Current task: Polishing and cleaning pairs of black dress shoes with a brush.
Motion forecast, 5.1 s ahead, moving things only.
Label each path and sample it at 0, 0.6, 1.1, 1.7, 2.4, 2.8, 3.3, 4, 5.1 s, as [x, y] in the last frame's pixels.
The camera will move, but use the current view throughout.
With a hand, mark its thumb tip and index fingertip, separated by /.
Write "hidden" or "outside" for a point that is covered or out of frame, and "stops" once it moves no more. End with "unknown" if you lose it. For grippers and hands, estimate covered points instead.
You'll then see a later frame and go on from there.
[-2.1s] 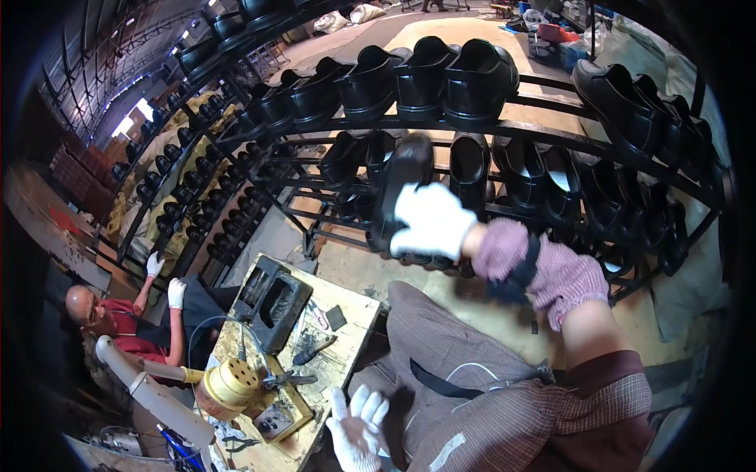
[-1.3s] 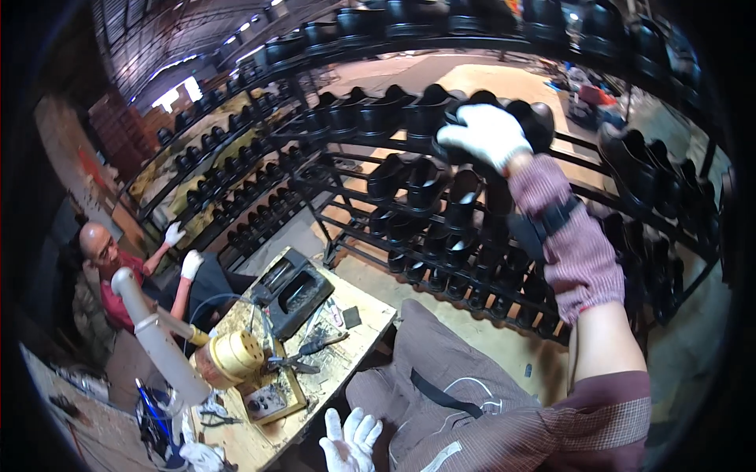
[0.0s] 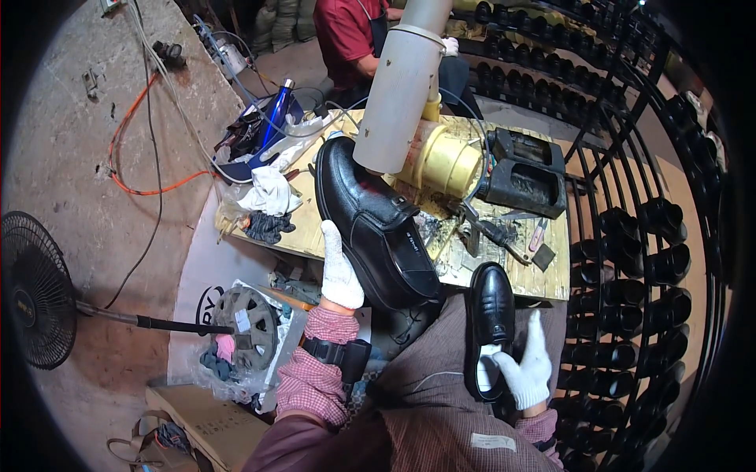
black leather loafer: [373, 224] [361, 248] [393, 224] [357, 211] [322, 228] [365, 303] [420, 312] [469, 324] [469, 324]
black leather loafer: [489, 328] [461, 328] [468, 329] [467, 329] [464, 330] [469, 326] [535, 317] [423, 303] [367, 282]
left hand: [317, 224]/[370, 210] [318, 240]/[365, 219] [346, 220]/[392, 197] [307, 214]/[344, 186] [283, 222]/[321, 197] [325, 291]/[392, 284] [372, 302]/[424, 293] [384, 326]/[429, 306] [328, 287]/[387, 282]
right hand: [500, 355]/[537, 315] [479, 345]/[492, 310] [500, 359]/[520, 328] [497, 363]/[515, 331] [482, 371]/[506, 331] [491, 369]/[500, 337] [535, 378]/[535, 352] [464, 366]/[465, 321] [510, 252]/[511, 225]

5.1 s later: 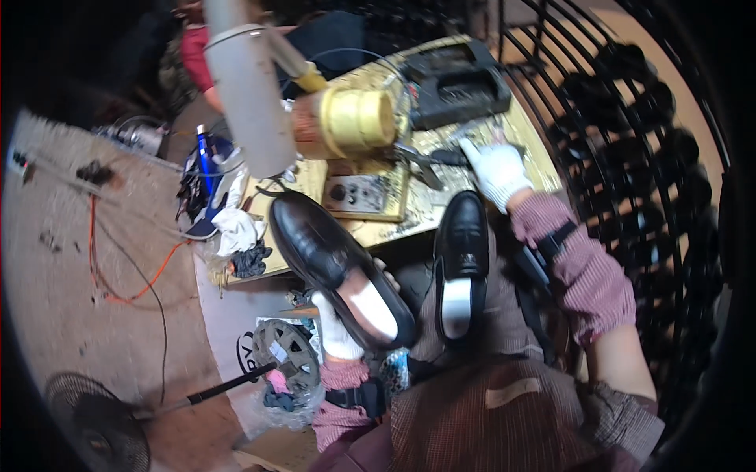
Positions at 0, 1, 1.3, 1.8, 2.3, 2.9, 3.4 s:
black leather loafer: [340, 271] [429, 306] [432, 304] [408, 294] [333, 275] [318, 254] [406, 281]
small black polishing brush: [455, 157] [469, 254] [466, 290] [471, 251] [496, 196] [475, 83] [485, 75]
left hand: [307, 295]/[365, 259] [397, 329]/[433, 310] [399, 326]/[433, 303] [404, 307]/[451, 308] [333, 278]/[374, 263] [306, 262]/[340, 239] [377, 297]/[433, 291]
right hand: [479, 167]/[466, 140] [501, 275]/[490, 261] [506, 276]/[495, 267] [497, 273]/[488, 277] [520, 221]/[501, 220] [499, 98]/[493, 76] [501, 89]/[498, 76]

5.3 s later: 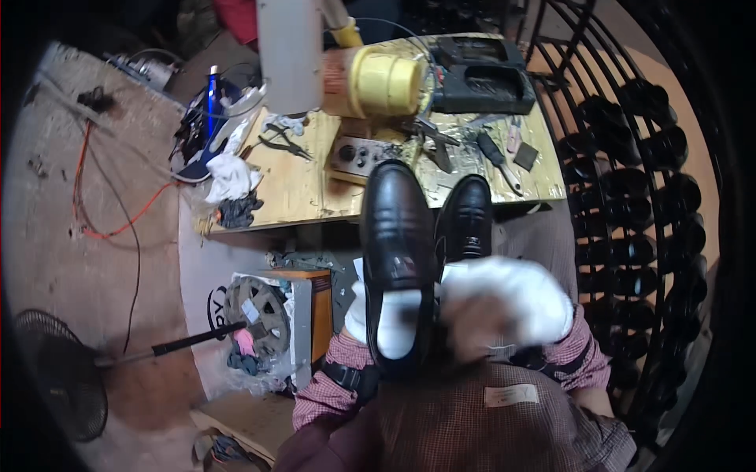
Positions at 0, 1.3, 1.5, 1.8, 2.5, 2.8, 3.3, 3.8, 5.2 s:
black leather loafer: [467, 224] [455, 252] [456, 251] [456, 249] [456, 252] [504, 283] [657, 273] hidden hidden
black leather loafer: [398, 262] [331, 213] [324, 203] [319, 181] [295, 191] [349, 183] [597, 215] hidden hidden
left hand: [362, 275]/[430, 270] [316, 223]/[369, 202] [316, 207]/[362, 190] [292, 186]/[336, 158] [276, 199]/[299, 175] [374, 267]/[382, 251] [512, 261]/[532, 233] [434, 230]/[448, 210] [433, 256]/[439, 234]
right hand: [471, 323]/[459, 307] [474, 332]/[456, 302] [473, 333]/[456, 302] [474, 332]/[457, 304] [468, 335]/[471, 308] [494, 388]/[493, 340] [549, 398]/[563, 357] unknown

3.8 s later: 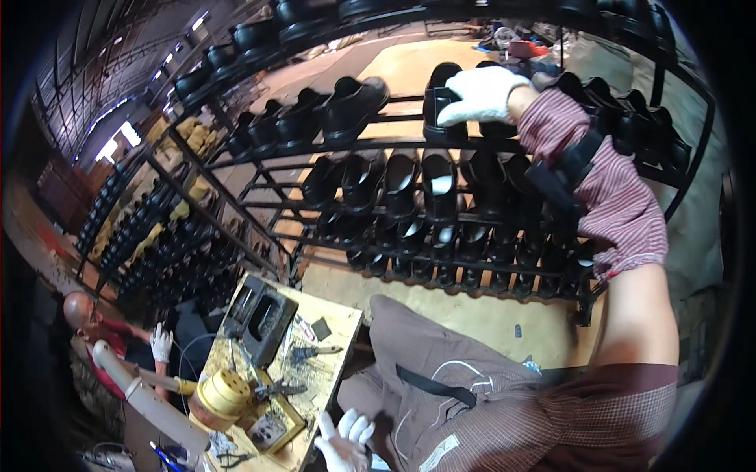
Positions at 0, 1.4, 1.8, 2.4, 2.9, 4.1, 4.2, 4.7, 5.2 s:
black leather loafer: [301, 118] [289, 120] [313, 381] [268, 457] [269, 464] outside outside outside [265, 467]
black leather loafer: [352, 109] [333, 92] [312, 314] [375, 410] [385, 407] [382, 399] [381, 399] [381, 394] [388, 382]
left hand: [319, 429]/[323, 408] [341, 436]/[343, 418] [335, 422]/[344, 381] outside/[262, 451] outside/[256, 453] outside/[280, 471] outside/[297, 469] outside/[319, 461] outside/[246, 462]
right hand: [446, 121]/[461, 96] [292, 120]/[311, 105] [406, 406]/[358, 366] [424, 417]/[398, 409] [413, 392]/[386, 371] [414, 383]/[387, 373] [414, 382]/[386, 373] [413, 379]/[388, 371] [424, 367]/[401, 360]

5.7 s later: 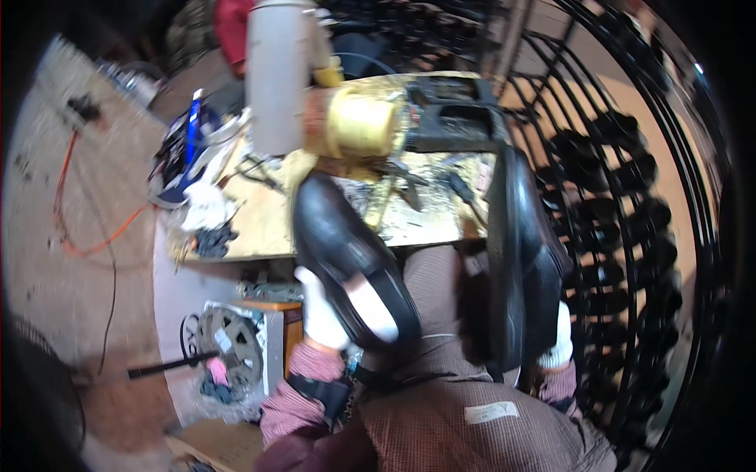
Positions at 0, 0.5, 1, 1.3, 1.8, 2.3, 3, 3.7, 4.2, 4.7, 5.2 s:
black leather loafer: [354, 265] [446, 273] stops
black leather loafer: [523, 260] [382, 270] [310, 216] [309, 213] [303, 251] [299, 240] [257, 199] [353, 311] [380, 340] [382, 334] [381, 314]
small black polishing brush: [465, 195] [465, 195] [465, 195] [465, 195] [461, 189] [524, 183] [550, 272] [475, 282] [443, 264] [439, 250] [411, 262]
left hand: [294, 267]/[346, 240] [343, 308]/[388, 270] [265, 236]/[315, 197] [266, 236]/[317, 203] [268, 268]/[310, 244] [302, 237]/[330, 220] [223, 203]/[256, 171] [317, 309]/[347, 305] [366, 363]/[384, 324] [369, 369]/[382, 314] [348, 329]/[403, 320]
right hand: [525, 314]/[525, 293] [442, 330]/[437, 280] [491, 319]/[491, 284] [497, 304]/[501, 271] [484, 218]/[477, 187] [530, 216]/[516, 202] [570, 278]/[534, 284] [494, 308]/[487, 278] [456, 306]/[473, 285] [459, 299]/[474, 268] [460, 274]/[462, 259]

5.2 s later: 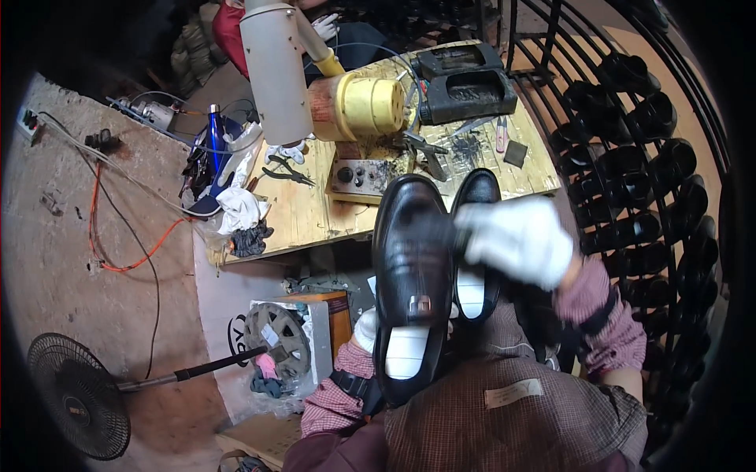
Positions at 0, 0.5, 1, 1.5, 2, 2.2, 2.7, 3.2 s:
black leather loafer: [413, 286] [400, 293] [331, 254] [393, 292] [420, 285] [423, 294] [424, 293] [388, 280]
small black polishing brush: [435, 228] [415, 231] [470, 165] [468, 162] [447, 213] [463, 234] [459, 225] [481, 161]
left hand: [381, 302]/[438, 291] [437, 310]/[446, 315] [340, 256]/[372, 249] [364, 295]/[434, 303] [392, 300]/[443, 309] [382, 306]/[434, 313] [406, 298]/[450, 315] [368, 287]/[426, 284]
right hand: [485, 234]/[485, 218] [455, 223]/[455, 207] [509, 200]/[509, 166] [499, 154]/[493, 131] [480, 238]/[475, 226] [485, 259]/[479, 242] [494, 243]/[500, 245] [505, 230]/[520, 186]

